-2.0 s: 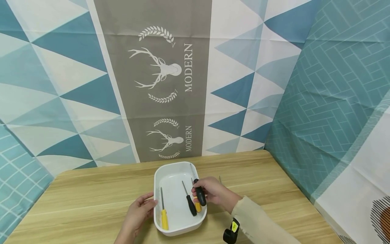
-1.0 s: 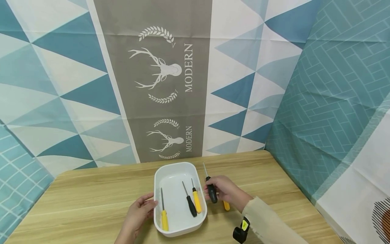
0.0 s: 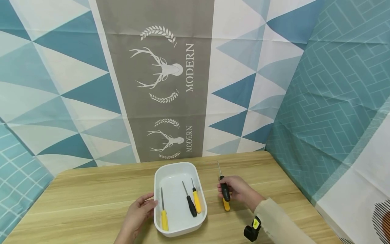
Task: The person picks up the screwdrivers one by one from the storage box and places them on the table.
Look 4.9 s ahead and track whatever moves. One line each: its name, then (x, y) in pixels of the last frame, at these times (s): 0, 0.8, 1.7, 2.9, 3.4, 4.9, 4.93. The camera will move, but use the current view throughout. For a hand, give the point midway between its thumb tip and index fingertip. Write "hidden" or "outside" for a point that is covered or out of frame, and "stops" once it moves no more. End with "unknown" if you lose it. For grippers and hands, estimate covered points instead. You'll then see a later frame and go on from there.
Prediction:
large black-handled screwdriver: (224, 186) (230, 188) (235, 189) stops
right hand: (216, 182) (223, 184) (230, 185) (233, 189) stops

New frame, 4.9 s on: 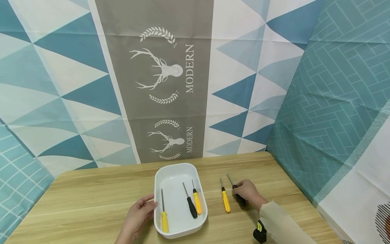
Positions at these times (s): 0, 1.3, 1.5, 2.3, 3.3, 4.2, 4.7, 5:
right hand: (232, 192) (231, 193) (231, 193) (231, 193) (233, 191) (232, 186) (227, 185) (224, 186)

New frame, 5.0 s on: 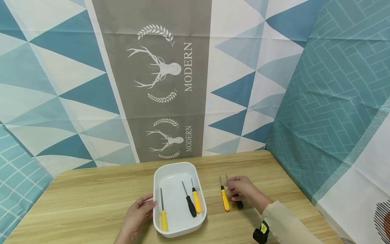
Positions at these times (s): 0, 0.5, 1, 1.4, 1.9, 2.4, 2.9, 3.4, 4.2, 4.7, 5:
right hand: (223, 185) (217, 185) (212, 184) (208, 184) (205, 186) (200, 187) (195, 191) (192, 192) (185, 194) (180, 197) (178, 198)

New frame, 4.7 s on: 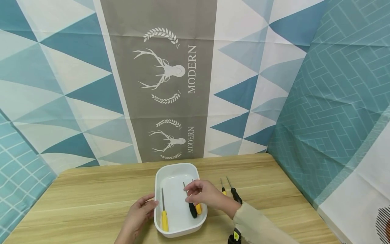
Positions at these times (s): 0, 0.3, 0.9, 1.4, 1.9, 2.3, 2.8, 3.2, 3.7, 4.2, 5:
right hand: (182, 197) (179, 198) (176, 200) (173, 202) (170, 204) (169, 205) (167, 206) (166, 207) (164, 208) (162, 210) (159, 212)

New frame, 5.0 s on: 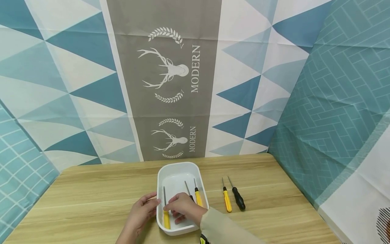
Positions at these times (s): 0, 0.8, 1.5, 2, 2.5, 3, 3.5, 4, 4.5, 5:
long all-yellow-handled screwdriver: (166, 210) (166, 210) (166, 210) (166, 210) (166, 209) (165, 209) (165, 209) (169, 208) (172, 203) (177, 200)
right hand: (162, 210) (160, 212) (160, 215) (161, 216) (163, 215) (160, 214) (157, 216) (160, 212) (166, 207) (170, 203)

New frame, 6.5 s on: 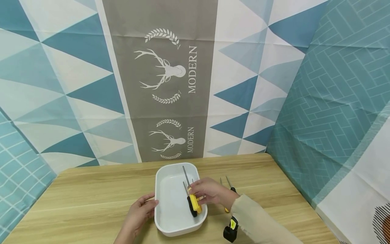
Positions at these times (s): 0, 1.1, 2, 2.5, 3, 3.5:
long all-yellow-handled screwdriver: (191, 191) (197, 189) (207, 186) (211, 187) (216, 186) (221, 185)
right hand: (185, 192) (191, 190) (201, 186) (206, 187) (211, 186) (217, 186)

